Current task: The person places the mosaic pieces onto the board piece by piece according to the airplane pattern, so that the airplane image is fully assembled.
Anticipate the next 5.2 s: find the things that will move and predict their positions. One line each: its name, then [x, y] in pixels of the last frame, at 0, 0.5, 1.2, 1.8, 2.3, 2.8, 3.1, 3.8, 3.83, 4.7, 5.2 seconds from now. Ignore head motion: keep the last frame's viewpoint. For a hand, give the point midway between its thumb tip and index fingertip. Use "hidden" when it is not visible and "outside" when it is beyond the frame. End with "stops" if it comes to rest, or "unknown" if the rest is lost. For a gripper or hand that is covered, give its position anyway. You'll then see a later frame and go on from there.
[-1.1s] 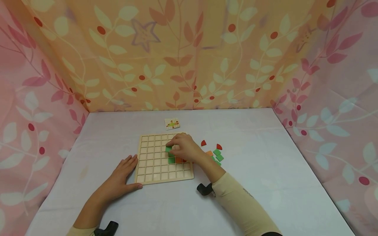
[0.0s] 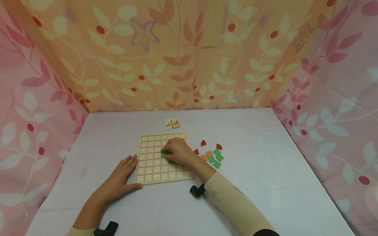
right hand: [161, 156] [161, 155] [178, 149] [200, 151] [213, 154] [219, 154] [219, 156] [219, 159] stops

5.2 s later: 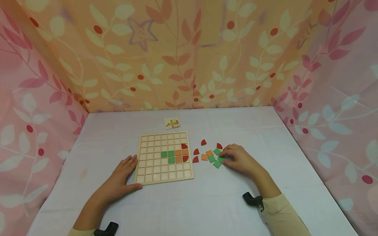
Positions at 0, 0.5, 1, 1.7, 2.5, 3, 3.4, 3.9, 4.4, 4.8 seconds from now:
green square tile: [221, 159] [222, 160] [222, 154] [206, 147] [178, 149] [169, 153] [164, 158] stops
right hand: [221, 161] [222, 162] [222, 155] [205, 149] [176, 151] [165, 155] [161, 160] [161, 162] [161, 163] [162, 160]

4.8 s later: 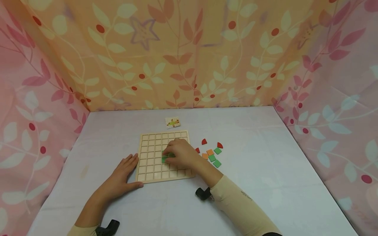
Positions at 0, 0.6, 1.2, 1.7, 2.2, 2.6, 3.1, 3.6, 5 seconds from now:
green square tile: [217, 151] [217, 151] [217, 151] [217, 151] [217, 151] [218, 151] [218, 151] [217, 151] [190, 143]
right hand: [163, 159] [184, 153] [206, 151] [214, 150] [216, 152] [215, 153] [216, 154] [216, 152] [187, 145]

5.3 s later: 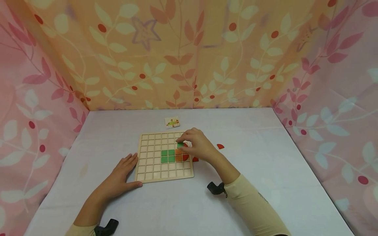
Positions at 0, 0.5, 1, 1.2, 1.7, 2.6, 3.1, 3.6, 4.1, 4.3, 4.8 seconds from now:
green square tile: [180, 145] [166, 149] [159, 151] [158, 152] stops
right hand: [177, 146] [162, 151] [155, 153] [153, 154] [152, 153] [152, 155] [158, 151] [180, 150] [201, 150] [206, 153] [216, 158]

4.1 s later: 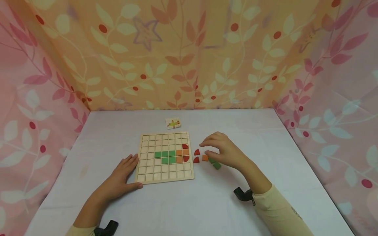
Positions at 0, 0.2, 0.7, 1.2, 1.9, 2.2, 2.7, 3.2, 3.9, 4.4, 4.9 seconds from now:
green square tile: [217, 166] [217, 166] [217, 166] [217, 166] [217, 166] [217, 166] [218, 167] [217, 166] [206, 158] [190, 151] [174, 150]
right hand: [202, 151] [207, 154] [217, 159] [218, 163] [217, 167] [217, 168] [217, 169] [217, 167] [206, 159] [189, 153] [174, 151]

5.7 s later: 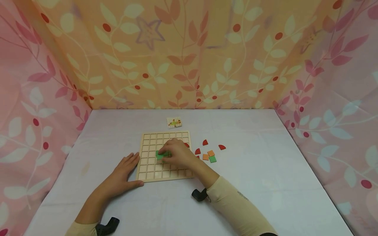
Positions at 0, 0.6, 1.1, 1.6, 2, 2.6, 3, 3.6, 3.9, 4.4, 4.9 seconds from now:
right hand: [158, 158] [156, 161] [156, 161] [156, 161] [161, 154] [198, 149] [209, 151] [213, 155] [213, 157] [214, 160] [213, 161]

